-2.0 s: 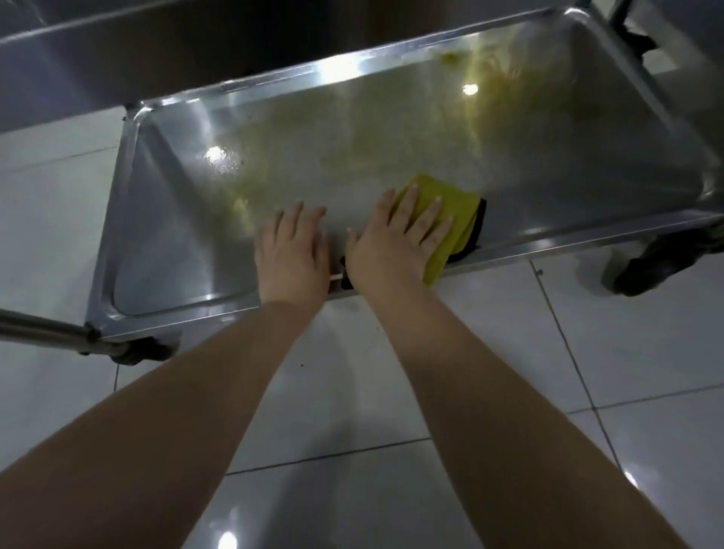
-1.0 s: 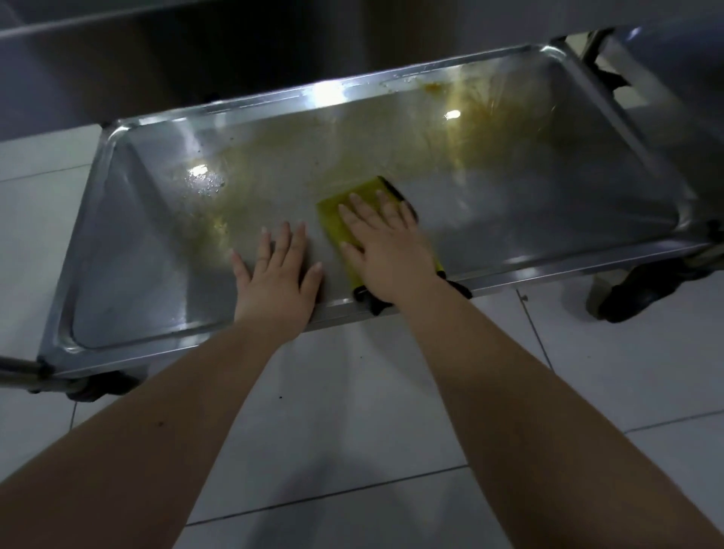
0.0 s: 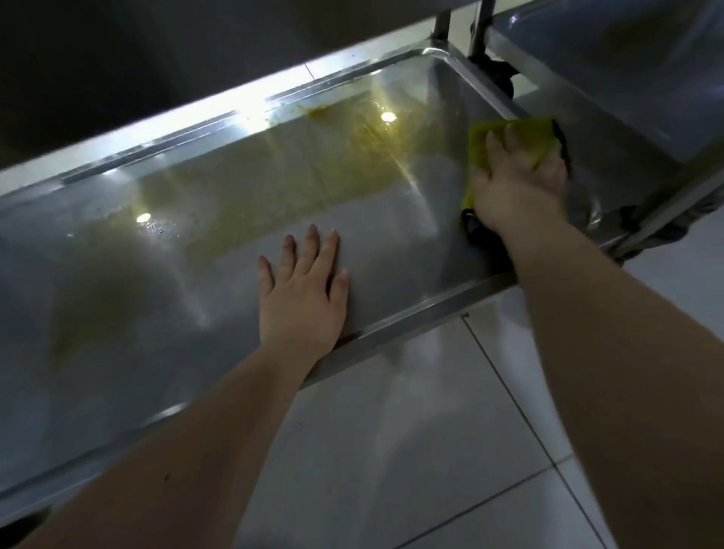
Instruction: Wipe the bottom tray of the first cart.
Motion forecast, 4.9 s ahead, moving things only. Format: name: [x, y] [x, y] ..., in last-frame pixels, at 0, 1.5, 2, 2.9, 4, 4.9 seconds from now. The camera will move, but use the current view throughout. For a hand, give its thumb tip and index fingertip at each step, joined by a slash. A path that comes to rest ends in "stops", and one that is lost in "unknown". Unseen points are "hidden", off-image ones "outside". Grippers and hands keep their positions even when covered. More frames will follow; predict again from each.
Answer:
yellow cloth with black trim: [515, 170] [478, 142] [379, 157] [402, 224] [412, 180] [307, 246]
left hand: [341, 270]/[329, 228] [346, 241]/[302, 206] [345, 224]/[300, 182] [273, 227]/[258, 185] [177, 297]/[156, 262] [188, 302]/[164, 266]
right hand: [474, 164]/[490, 134] [454, 140]/[463, 110] [344, 160]/[347, 132] [369, 224]/[369, 189] [385, 178]/[399, 148] [270, 252]/[280, 210]

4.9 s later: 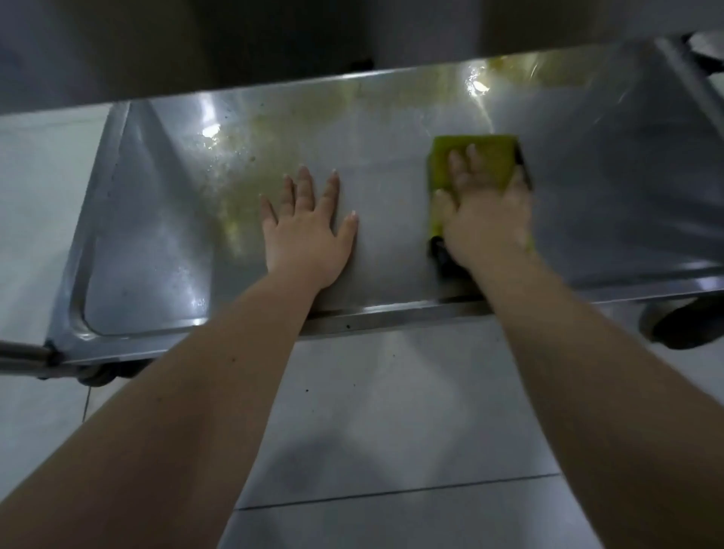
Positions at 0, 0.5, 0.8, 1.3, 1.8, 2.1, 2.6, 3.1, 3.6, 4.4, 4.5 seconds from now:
yellow cloth with black trim: [478, 192] [392, 241] [377, 236] [312, 218] [233, 229] [261, 209] [396, 181] [254, 184] [375, 151] [408, 145] [386, 165]
left hand: [351, 213]/[333, 172] [206, 257]/[192, 214] [172, 267]/[153, 223] [157, 264]/[140, 223] [156, 266]/[131, 225] [166, 267]/[153, 221] [199, 233]/[193, 193] [201, 233]/[179, 185] [210, 235]/[194, 189] [210, 235]/[175, 188] [209, 234]/[176, 189]
right hand: [443, 187]/[460, 149] [358, 239]/[364, 196] [342, 232]/[358, 192] [284, 216]/[292, 178] [192, 234]/[199, 193] [234, 215]/[235, 179] [367, 187]/[386, 149] [212, 195]/[221, 154] [342, 150]/[363, 120] [375, 147]/[396, 117] [355, 166]/[376, 131]

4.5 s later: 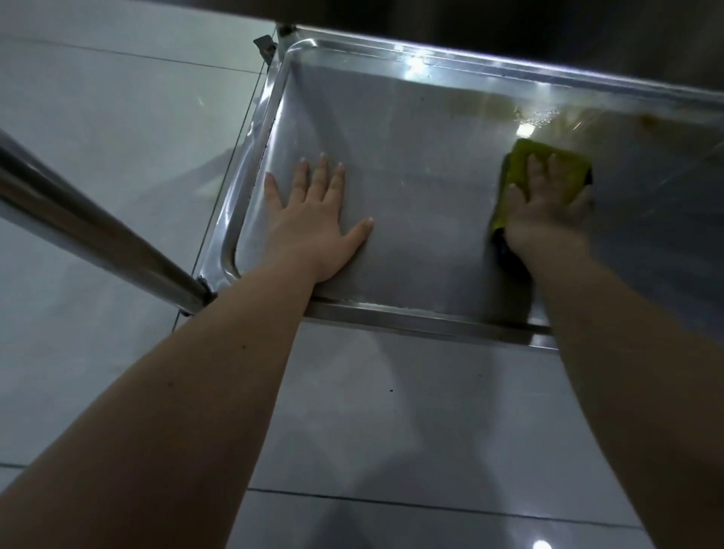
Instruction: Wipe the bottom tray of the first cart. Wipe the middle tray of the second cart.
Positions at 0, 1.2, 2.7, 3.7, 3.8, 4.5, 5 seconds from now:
yellow cloth with black trim: [541, 192] [305, 244] [401, 153] [475, 283] [481, 289] [425, 308] hidden
left hand: [369, 217]/[338, 163] [359, 263]/[346, 208] [433, 190]/[440, 152] [508, 317]/[522, 279] [480, 304]/[496, 262] [363, 333]/[367, 309] unknown
right hand: [513, 186]/[537, 158] [384, 245]/[389, 211] [420, 229]/[449, 190] [531, 272]/[524, 240] [525, 264]/[520, 236] [454, 309]/[473, 271] unknown

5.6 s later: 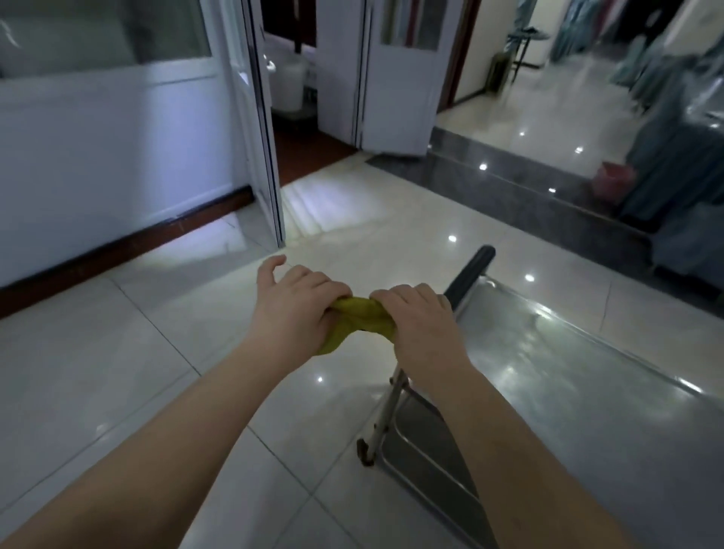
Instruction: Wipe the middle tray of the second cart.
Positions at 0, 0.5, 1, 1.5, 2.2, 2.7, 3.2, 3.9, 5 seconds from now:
yellow cloth with black trim: [360, 318] [317, 193] [380, 143] [473, 117] [652, 139] [712, 201] [664, 257] [598, 300] [470, 368]
left hand: [332, 302]/[344, 298] [300, 179]/[308, 178] [371, 131]/[375, 134] [470, 107]/[473, 109] [655, 128]/[658, 131] [722, 199]/outside [679, 260]/[675, 259] [608, 304]/[602, 307] [539, 422]/[535, 437]
right hand: [394, 326]/[375, 301] [340, 194]/[332, 186] [393, 148]/[389, 138] [482, 129]/[483, 116] [658, 151]/[668, 140] [708, 204]/[719, 201] [645, 253]/[657, 256] [586, 287]/[588, 300] [483, 381]/[471, 385]

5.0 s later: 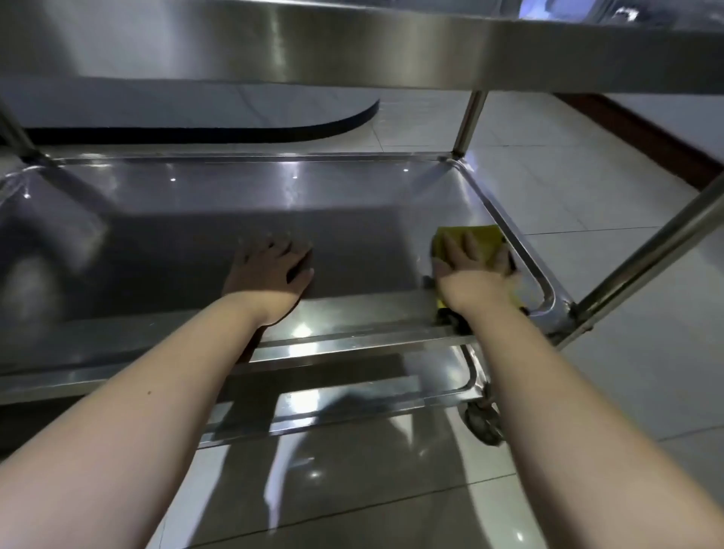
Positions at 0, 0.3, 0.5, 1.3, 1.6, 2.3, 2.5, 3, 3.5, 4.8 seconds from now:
yellow cloth with black trim: [473, 266] [361, 274] [504, 264] [498, 274] [345, 279] [350, 277] [342, 279] [273, 306] [75, 316] [128, 272]
left hand: [309, 267]/[307, 240] [292, 268]/[293, 239] [295, 268]/[297, 237] [288, 270]/[295, 240] [284, 270]/[290, 239] [20, 291]/[28, 264] [5, 286]/[28, 262] [3, 304]/[30, 274] outside/[12, 263] outside
right hand: [437, 263]/[443, 238] [325, 272]/[322, 243] [476, 259]/[480, 233] [461, 268]/[470, 240] [306, 285]/[306, 248] [314, 282]/[313, 246] [308, 277]/[313, 244] [247, 312]/[271, 299] [10, 323]/[19, 285] [80, 268]/[108, 240]

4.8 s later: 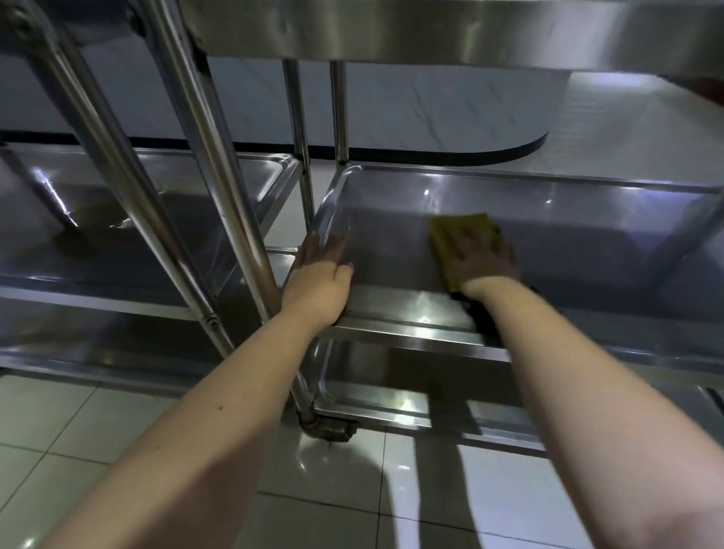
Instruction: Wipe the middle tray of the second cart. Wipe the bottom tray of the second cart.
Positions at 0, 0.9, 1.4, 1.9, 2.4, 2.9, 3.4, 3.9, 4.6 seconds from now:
yellow cloth with black trim: [469, 255] [385, 308] [378, 290] [458, 318] [538, 354] [510, 428] [588, 493] [668, 494] outside
left hand: [345, 262]/[346, 227] [384, 281]/[380, 257] [424, 291]/[389, 251] [432, 283]/[407, 252] [545, 336]/[553, 261] [471, 445]/[472, 433] [560, 495]/[548, 482] [643, 490]/[633, 488] [599, 405]/[592, 377]
right hand: [442, 245]/[449, 226] [473, 293]/[472, 282] [482, 286]/[476, 290] [483, 301]/[490, 281] [544, 331]/[530, 294] [542, 429]/[555, 406] [621, 480]/[633, 461] [685, 461]/[683, 443] [693, 422]/[689, 392]

